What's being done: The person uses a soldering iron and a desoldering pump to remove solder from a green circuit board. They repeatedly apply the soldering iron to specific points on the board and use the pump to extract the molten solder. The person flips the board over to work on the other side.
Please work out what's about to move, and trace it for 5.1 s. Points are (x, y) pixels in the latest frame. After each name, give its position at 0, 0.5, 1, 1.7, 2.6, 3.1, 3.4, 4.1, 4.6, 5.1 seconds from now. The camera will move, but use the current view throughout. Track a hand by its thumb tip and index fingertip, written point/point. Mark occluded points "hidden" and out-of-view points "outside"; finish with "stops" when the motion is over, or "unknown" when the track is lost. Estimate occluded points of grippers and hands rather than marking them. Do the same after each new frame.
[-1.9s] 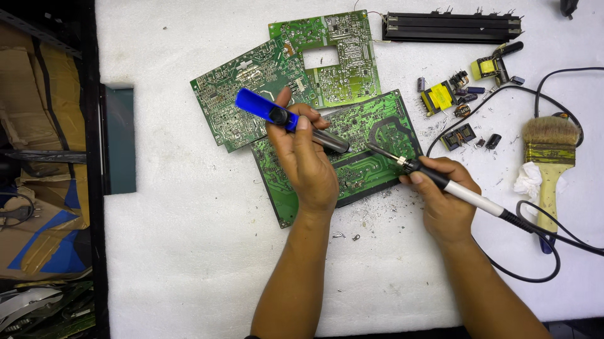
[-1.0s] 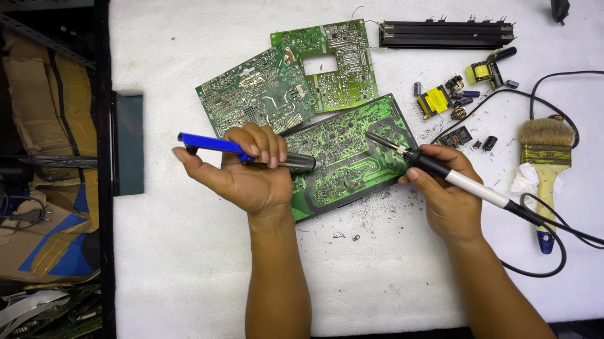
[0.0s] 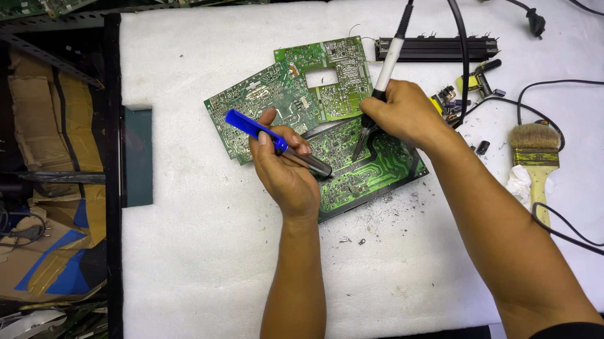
soldering iron with white and black handle: (380, 89) (378, 84) (373, 88) (349, 102) (353, 107) (386, 92) (423, 102) (436, 125) (437, 174) (432, 189)
blue and silver desoldering pump: (280, 145) (283, 142) (286, 140) (288, 139) (287, 138) (291, 137) (299, 134) (262, 155) (261, 147) (286, 138)
left hand: (262, 135)/(270, 114) (267, 132)/(275, 112) (271, 131)/(279, 111) (275, 131)/(279, 112) (278, 132)/(276, 111) (290, 133)/(282, 111) (300, 131)/(291, 109) (202, 169)/(269, 158) (236, 141)/(227, 117) (269, 134)/(268, 111)
right hand: (368, 108)/(374, 121) (365, 103)/(374, 114) (360, 110)/(366, 114) (343, 128)/(349, 122) (349, 139)/(345, 133) (364, 119)/(382, 126) (393, 112)/(399, 131) (404, 129)/(406, 144) (404, 170)/(409, 156) (401, 178)/(408, 165)

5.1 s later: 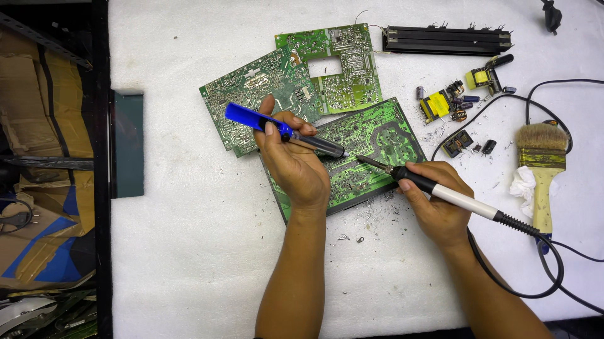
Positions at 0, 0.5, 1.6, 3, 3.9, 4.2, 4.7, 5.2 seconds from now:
soldering iron with white and black handle: (436, 189) (435, 189) (429, 200) (415, 205) (404, 220) (403, 219) (455, 196) (444, 191)
blue and silver desoldering pump: (286, 132) (289, 131) (289, 129) (289, 128) (292, 127) (295, 126) (314, 121) (253, 151)
left hand: (268, 127)/(268, 102) (274, 125)/(273, 102) (277, 125)/(276, 103) (295, 120)/(279, 101) (298, 119)/(280, 100) (301, 120)/(283, 100) (326, 120)/(316, 95) (181, 170)/(254, 153)
right hand: (405, 177)/(413, 164) (405, 176)/(413, 163) (397, 182)/(406, 172) (387, 186)/(389, 176) (378, 194)/(380, 186) (382, 196)/(376, 192) (418, 181)/(429, 167) (417, 178)/(416, 164)

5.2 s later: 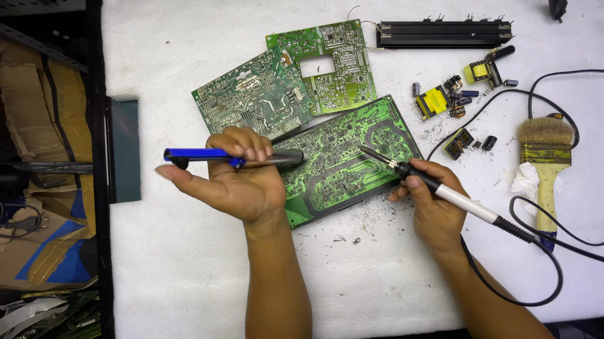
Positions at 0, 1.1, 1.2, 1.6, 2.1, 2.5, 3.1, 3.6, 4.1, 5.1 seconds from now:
soldering iron with white and black handle: (440, 190) (431, 194) (432, 193) (436, 185) (435, 187) (433, 188) (439, 184) (460, 182) (435, 187) (461, 184)
blue and silver desoldering pump: (237, 157) (276, 132) (276, 132) (277, 131) (278, 131) (280, 131) (290, 133) (246, 137) (230, 150) (282, 135)
left hand: (165, 178)/(239, 159) (253, 130)/(252, 104) (253, 129)/(252, 103) (260, 126)/(254, 104) (261, 125)/(255, 102) (263, 127)/(258, 104) (282, 130)/(272, 106) (241, 139)/(223, 110) (199, 142)/(173, 115) (305, 133)/(274, 106)
right hand: (411, 177)/(411, 163) (400, 184)/(403, 169) (400, 183)/(402, 169) (400, 178)/(403, 162) (394, 181)/(401, 164) (394, 182)/(402, 163) (403, 179)/(408, 162) (425, 169)/(432, 154) (400, 178)/(407, 161) (430, 169)/(437, 152)

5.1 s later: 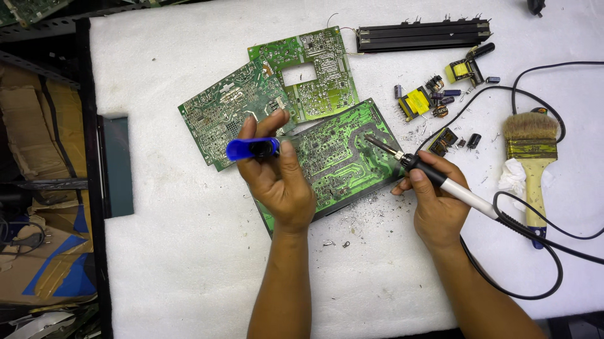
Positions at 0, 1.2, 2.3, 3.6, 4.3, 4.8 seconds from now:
soldering iron with white and black handle: (446, 185) (425, 188) (457, 196) (484, 193) (408, 163) (403, 159)
blue and silver desoldering pump: (259, 148) (245, 145) (311, 215) (294, 178) (327, 238) (289, 220)
long green circuit board with dark border: (327, 167) (327, 167) (326, 159) (300, 131) (299, 161) (293, 161)
left hand: (283, 144)/(249, 120) (233, 141)/(234, 119) (325, 206)/(329, 206) (291, 167)/(284, 136) (366, 228)/(311, 189) (360, 211)/(272, 218)
right hand: (415, 171)/(422, 154) (393, 180)/(401, 169) (428, 169)/(443, 166) (453, 167)/(473, 157) (368, 143)/(375, 130) (365, 137)/(372, 126)

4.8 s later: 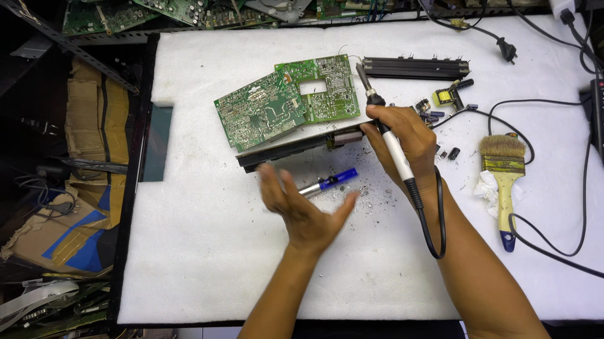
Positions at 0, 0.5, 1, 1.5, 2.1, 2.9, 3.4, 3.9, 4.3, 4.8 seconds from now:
soldering iron with white and black handle: (390, 137) (386, 131) (395, 150) (392, 196) (420, 217) (417, 121) (429, 138) (423, 142) (423, 147) (422, 150)
long green circuit board with dark border: (304, 144) (305, 136) (308, 145) (310, 158) (331, 169) (331, 173) stops
left hand: (355, 189)/(284, 169) (348, 138)/(307, 125) (362, 192)/(296, 165) (343, 179)/(327, 160) (344, 191)/(351, 176) (342, 204)/(348, 185) (345, 204)/(348, 202) stops
right hand: (362, 121)/(366, 108) (361, 119)/(366, 104) (364, 136)/(375, 119) (365, 175)/(377, 167) (393, 204)/(402, 181) (394, 122)/(397, 138) (408, 138)/(414, 154) (400, 144)/(405, 158) (397, 153)/(397, 172) (395, 153)/(398, 176)

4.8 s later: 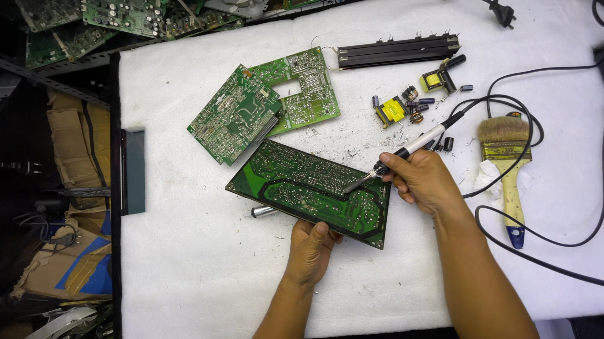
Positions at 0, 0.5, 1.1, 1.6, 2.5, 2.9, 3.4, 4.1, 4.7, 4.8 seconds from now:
soldering iron with white and black handle: (411, 148) (413, 147) (419, 170) (418, 176) (416, 181) (415, 179) (417, 178) (424, 162) (419, 154) (418, 154)
left hand: (325, 224)/(332, 219) (325, 222)/(334, 220) (332, 214)/(330, 213) (335, 214)/(331, 212) (336, 217)/(331, 213) (337, 217)/(329, 215) (336, 216)/(329, 213) (336, 218)/(331, 212) (327, 224)/(332, 219) (327, 224)/(332, 220)
right hand: (382, 154)/(387, 179) (385, 152)/(391, 172) (387, 164)/(388, 176) (387, 170)/(389, 179) (383, 173)/(386, 180) (381, 175)/(383, 175) (383, 178)/(384, 174) (395, 164)/(392, 169) (392, 156)/(389, 167) (392, 155)/(389, 165)

